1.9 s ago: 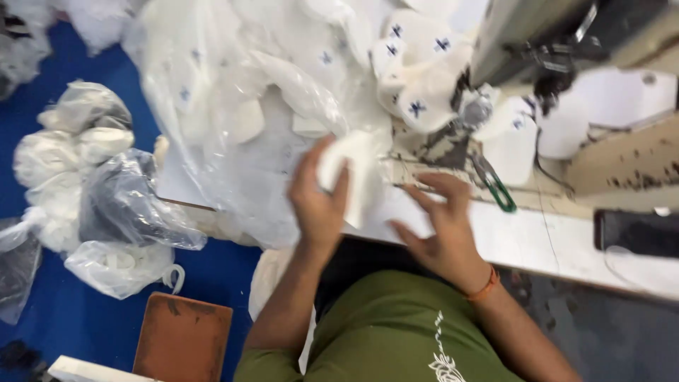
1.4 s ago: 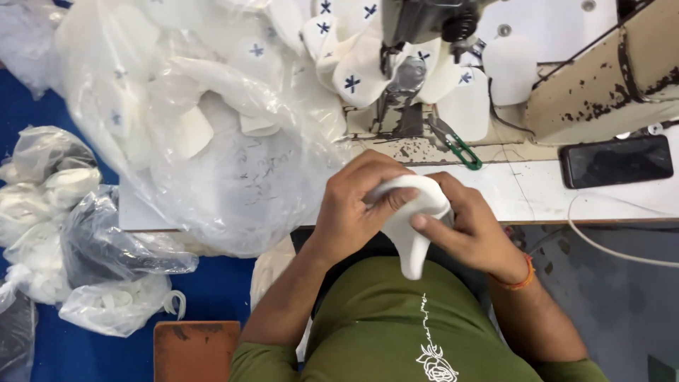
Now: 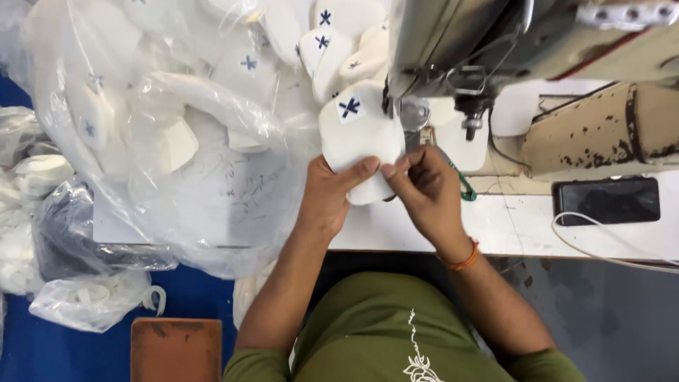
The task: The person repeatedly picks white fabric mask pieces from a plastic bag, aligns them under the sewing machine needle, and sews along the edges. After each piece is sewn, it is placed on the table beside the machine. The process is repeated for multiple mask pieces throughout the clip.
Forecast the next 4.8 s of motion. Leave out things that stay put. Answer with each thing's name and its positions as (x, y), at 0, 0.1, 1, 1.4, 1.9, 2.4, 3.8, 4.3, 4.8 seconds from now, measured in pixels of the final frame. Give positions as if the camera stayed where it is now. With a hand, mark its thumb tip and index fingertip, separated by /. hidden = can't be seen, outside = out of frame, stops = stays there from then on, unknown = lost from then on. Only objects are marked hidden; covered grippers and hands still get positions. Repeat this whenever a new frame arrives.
white fabric piece with blue star: (361, 138) (361, 138) (349, 132) (362, 122) (360, 124) (358, 130) (347, 149) (344, 148) (340, 141)
left hand: (371, 163)/(371, 149) (374, 161)/(371, 145) (375, 166)/(367, 147) (370, 163)/(373, 165) (372, 159)/(376, 155) (380, 163)/(380, 166) (375, 156)/(378, 159) (381, 154)/(380, 156) (371, 138)/(374, 138)
right hand: (389, 169)/(400, 169) (390, 176)/(399, 175) (664, 163)/(656, 167) (395, 170)/(388, 172) (391, 170)/(385, 173) (391, 174)/(390, 183) (384, 178)/(386, 167) (396, 164)/(390, 163) (394, 149)/(397, 169)

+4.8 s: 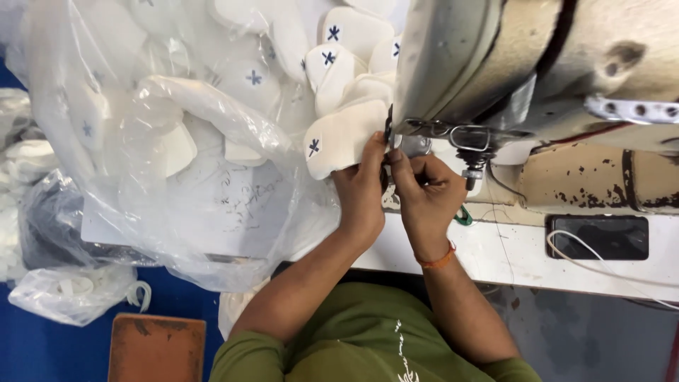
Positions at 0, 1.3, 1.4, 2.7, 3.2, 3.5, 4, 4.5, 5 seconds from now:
white fabric piece with blue star: (345, 138) (355, 164) (357, 163) (363, 149) (347, 146) (354, 126) (380, 122) stops
white fabric piece with blue star: (245, 152) (245, 152) (245, 152) (245, 152) (245, 152) (245, 152) (244, 146) (415, 215) (425, 259)
left hand: (377, 138)/(380, 138) (365, 210)/(364, 187) (367, 212)/(367, 189) (370, 189)/(370, 177) (369, 174)/(370, 160) (353, 118)/(346, 84) (259, 164)/(250, 141) (370, 243)/(368, 231) (423, 262)/(423, 235)
right hand: (401, 152)/(401, 173) (384, 170)/(385, 184) (385, 174)/(385, 187) (387, 158)/(393, 171) (610, 210)/(640, 212) unknown

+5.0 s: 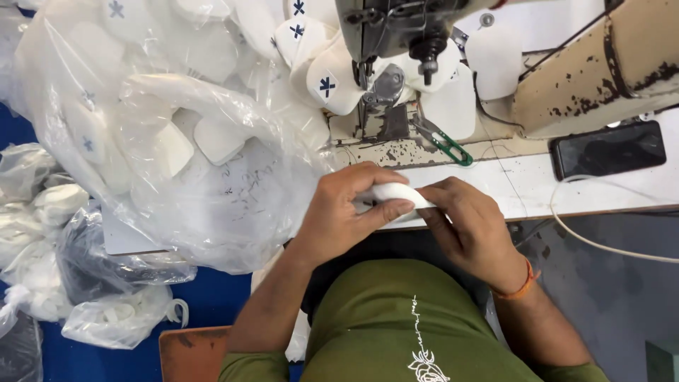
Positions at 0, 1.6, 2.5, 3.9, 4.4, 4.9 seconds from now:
white fabric piece with blue star: (401, 198) (332, 108) (343, 103) (319, 81) (304, 88) (310, 69)
left hand: (407, 209)/(404, 184) (352, 134)/(348, 116) (349, 141)/(353, 143) (355, 114)/(354, 112) (353, 101)/(350, 96) (304, 91)/(274, 72)

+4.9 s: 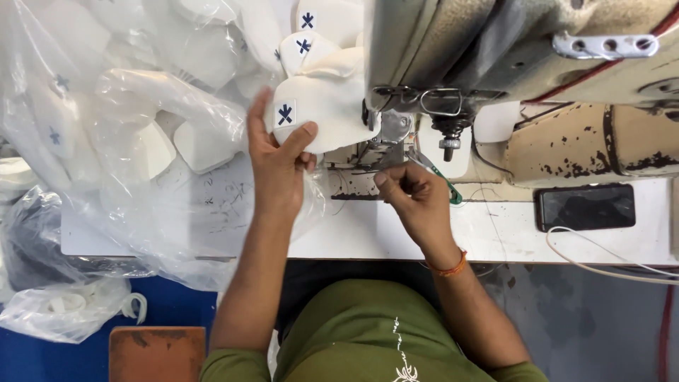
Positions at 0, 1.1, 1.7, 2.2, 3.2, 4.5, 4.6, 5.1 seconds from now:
white fabric piece with blue star: (324, 115) (332, 169) (329, 133) (332, 120) (340, 128) hidden hidden hidden
white fabric piece with blue star: (205, 146) (205, 146) (205, 146) (205, 146) (316, 245) (354, 151) (353, 149) (341, 136)
left hand: (309, 123)/(278, 97) (348, 202)/(349, 188) (348, 169)/(343, 146) (344, 145)/(333, 109) (318, 252)/(303, 226) (357, 108)/(357, 95) (354, 96)/(352, 89) (350, 165)/(349, 152)
right hand: (380, 178)/(381, 184) (369, 175)/(371, 176) (466, 164)/(480, 152) (642, 150)/(656, 152) (357, 275)/(360, 226) (377, 131)/(383, 135) (381, 130)/(383, 135) (390, 184)/(374, 185)

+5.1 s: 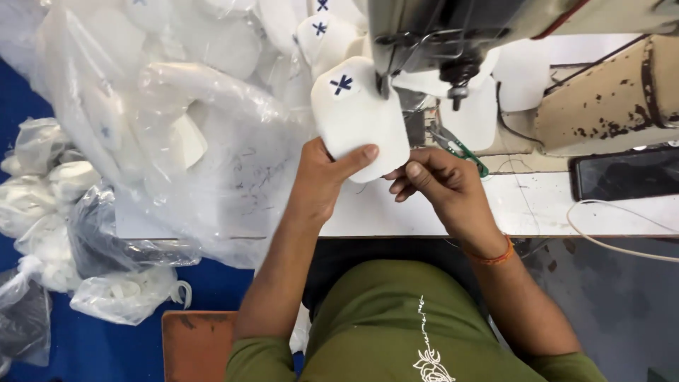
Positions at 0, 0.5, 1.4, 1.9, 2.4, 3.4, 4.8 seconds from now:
white fabric piece with blue star: (359, 119) (360, 113) (365, 119) (352, 115) (350, 121) (329, 116) (328, 113)
left hand: (369, 149)/(369, 137) (373, 153)/(376, 156) (372, 154)/(375, 153) (376, 151)/(373, 152) (372, 156)/(369, 156) (374, 124)/(383, 131) (326, 138)/(325, 143)
right hand: (411, 166)/(394, 168) (409, 161)/(397, 159) (405, 160)/(397, 164) (410, 167)/(414, 168) (669, 140)/outside (392, 126)/(393, 135) (418, 176)/(418, 166)

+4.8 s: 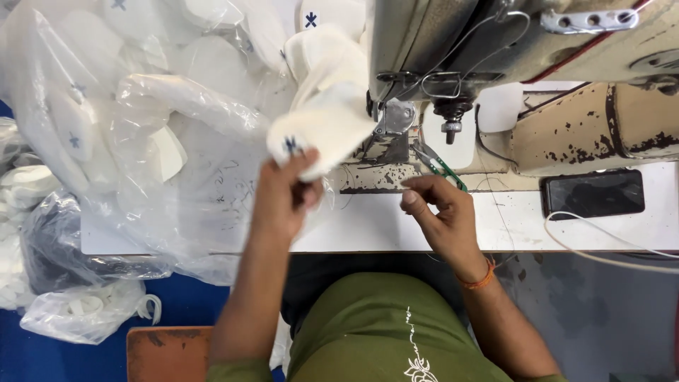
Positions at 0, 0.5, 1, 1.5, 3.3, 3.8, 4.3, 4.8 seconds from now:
white fabric piece with blue star: (320, 133) (367, 158) (356, 155) (365, 135) (350, 107) stops
white fabric piece with blue star: (162, 155) (162, 155) (162, 155) (162, 155) (162, 155) (158, 141) (402, 226) (412, 245)
left hand: (318, 156)/(316, 161) (365, 202)/(371, 209) (361, 97)/(360, 102) (340, 126)/(334, 127) (282, 106)/(275, 100) (187, 162)/(168, 152) (400, 246)/(384, 206) (427, 246)/(419, 222)
right hand: (406, 195)/(406, 185) (374, 166)/(389, 130) (363, 180)/(372, 147) (374, 170)/(384, 141) unknown

